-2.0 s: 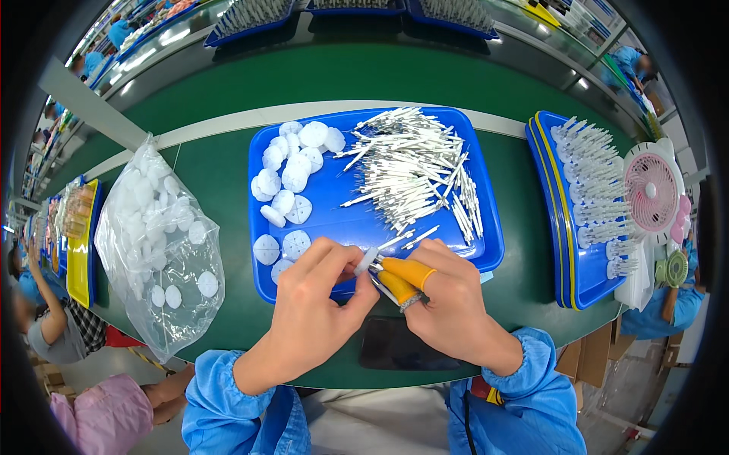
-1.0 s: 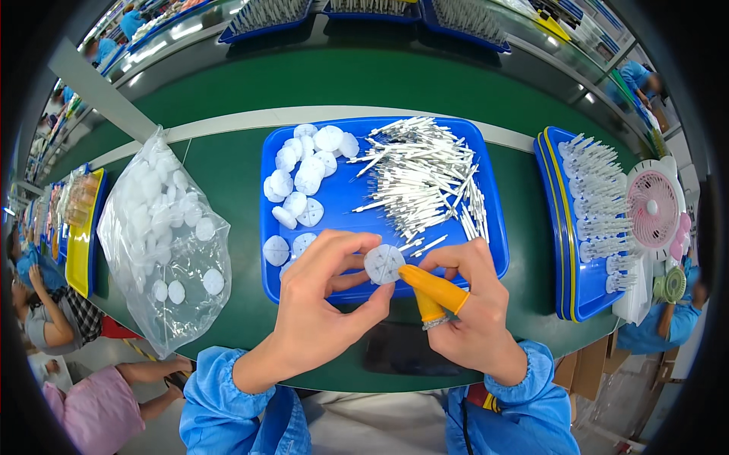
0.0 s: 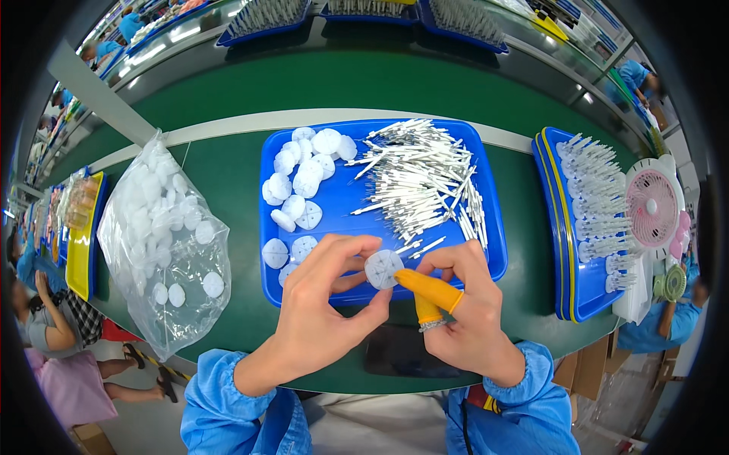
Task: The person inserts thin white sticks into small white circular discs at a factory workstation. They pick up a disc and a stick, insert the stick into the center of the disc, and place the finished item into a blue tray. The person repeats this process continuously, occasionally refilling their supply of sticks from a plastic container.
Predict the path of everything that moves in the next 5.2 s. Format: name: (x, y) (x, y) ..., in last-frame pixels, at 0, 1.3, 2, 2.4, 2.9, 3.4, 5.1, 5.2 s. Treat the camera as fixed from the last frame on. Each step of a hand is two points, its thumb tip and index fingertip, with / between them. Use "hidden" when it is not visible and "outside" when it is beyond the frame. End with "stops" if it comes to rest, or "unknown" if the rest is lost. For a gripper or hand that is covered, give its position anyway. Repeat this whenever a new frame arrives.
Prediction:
white round disc with sticks: (384, 270) (394, 283) (390, 277) (392, 279) (389, 274) (559, 282) hidden hidden
left hand: (386, 293)/(380, 243) (390, 306)/(393, 255) (386, 303)/(386, 249) (386, 304)/(389, 249) (388, 306)/(382, 243) (382, 309)/(377, 263) (311, 252)/(305, 225) (305, 248)/(298, 219)
right hand: (432, 311)/(406, 275) (436, 306)/(416, 276) (434, 313)/(404, 279) (427, 320)/(402, 284) (434, 292)/(427, 266) (574, 288)/(577, 273) (466, 256)/(455, 227) (488, 253)/(478, 225)

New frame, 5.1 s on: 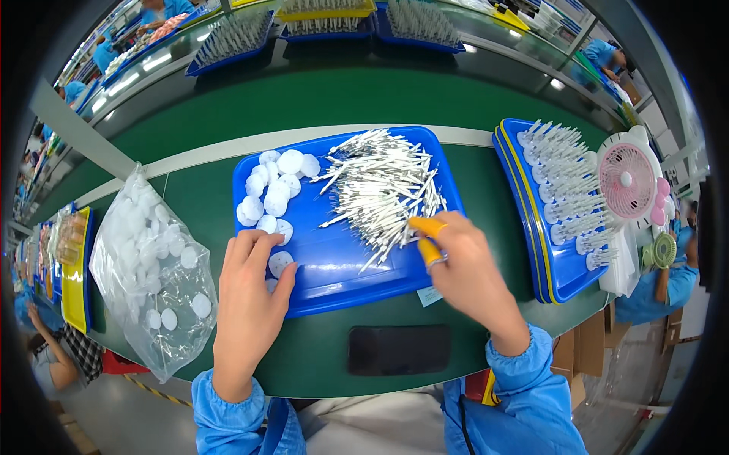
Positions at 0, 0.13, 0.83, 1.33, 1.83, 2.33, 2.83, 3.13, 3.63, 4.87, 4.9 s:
white round disc: hidden hidden (259, 239) (359, 263) (354, 265) (355, 272) (343, 261) (338, 259) (352, 269) (344, 263) (342, 262)
thin white stick: hidden hidden (388, 265) (381, 274) (375, 273) (366, 279) (366, 281) (362, 281) (373, 296) (364, 285) (364, 285)
left hand: (287, 266)/(279, 242) (281, 263)/(272, 236) (265, 249)/(259, 227) (358, 266)/(359, 251) (352, 278)/(351, 262) (355, 285)/(351, 271) (340, 274)/(337, 257) (336, 269)/(337, 257) (349, 280)/(351, 266) (340, 271)/(338, 263) (340, 272)/(338, 263)
right hand: (436, 254)/(422, 227) (459, 249)/(445, 223) (420, 277)/(411, 270) (397, 294)/(383, 271) (404, 300)/(385, 274) (391, 309)/(376, 283) (417, 265)/(400, 248) (421, 254)/(414, 246) (402, 304)/(378, 280) (426, 252)/(423, 251) (425, 253)/(422, 252)

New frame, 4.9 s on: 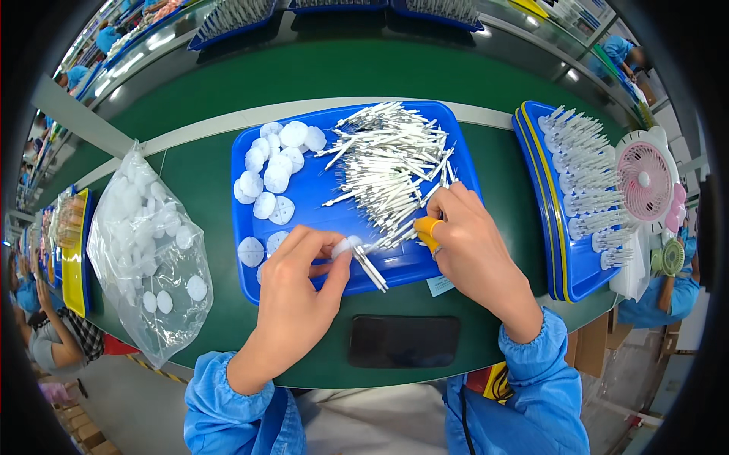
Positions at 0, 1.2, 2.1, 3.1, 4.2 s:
white round disc: (346, 246) (357, 256) (327, 233) (352, 247) (356, 250)
thin white stick: (369, 271) (383, 274) (348, 264) (364, 287) hidden
thin white stick: (374, 267) (380, 263) (354, 253) (374, 280) hidden
thin white stick: hidden (377, 257) (357, 250) hidden hidden
left hand: (344, 255)/(341, 246) (357, 268)/(352, 256) (325, 241)/(322, 227) (349, 258)/(344, 247) (358, 268)/(348, 246)
right hand: (437, 238)/(433, 237) (416, 286)/(392, 261) (429, 260)/(412, 242) (407, 288)/(382, 261) (392, 285)/(375, 260)

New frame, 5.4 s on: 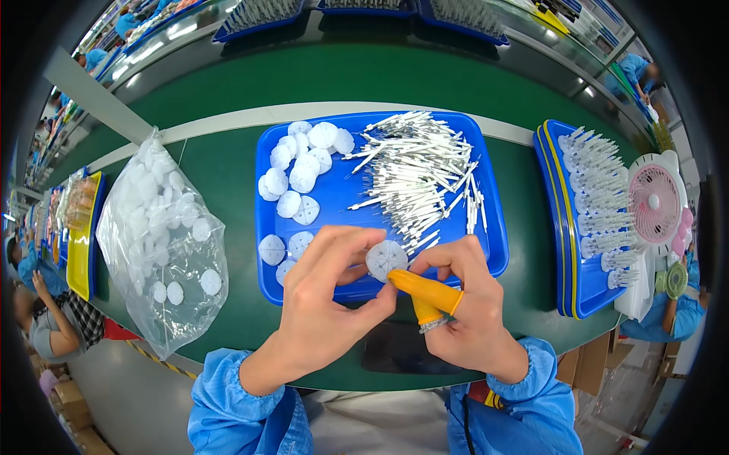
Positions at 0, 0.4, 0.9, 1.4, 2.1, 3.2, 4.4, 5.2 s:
white round disc: (386, 260) (386, 264) (391, 267) (397, 278) (394, 272) (398, 296) hidden hidden
white round disc: (301, 245) (301, 245) (301, 245) (301, 245) (301, 245) (301, 245) (301, 245) (325, 244)
left hand: (386, 285)/(381, 236) (384, 288)/(383, 237) (386, 292)/(387, 241) (396, 300)/(398, 248) (396, 295)/(395, 242) (396, 324)/(388, 252) (309, 242)/(300, 220) (325, 257)/(320, 239)
right hand: (432, 309)/(402, 274) (437, 305)/(411, 268) (442, 298)/(415, 262) (435, 302)/(408, 268) (439, 310)/(413, 276) (421, 314)/(422, 286) (528, 281)/(532, 266) (418, 287)/(408, 267)

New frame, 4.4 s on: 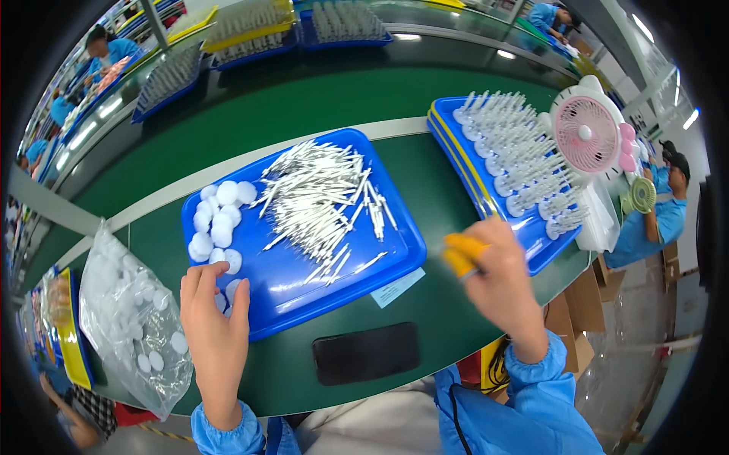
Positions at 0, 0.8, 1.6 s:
white round disc: (235, 291) (254, 286) (297, 284)
thin white stick: (370, 263) hidden (318, 283)
left hand: (240, 288)/(226, 272) (258, 297)/(249, 283) (298, 295)/(288, 285)
right hand: (457, 261)/(454, 245) (339, 301)/(323, 286) (353, 308)/(330, 284)

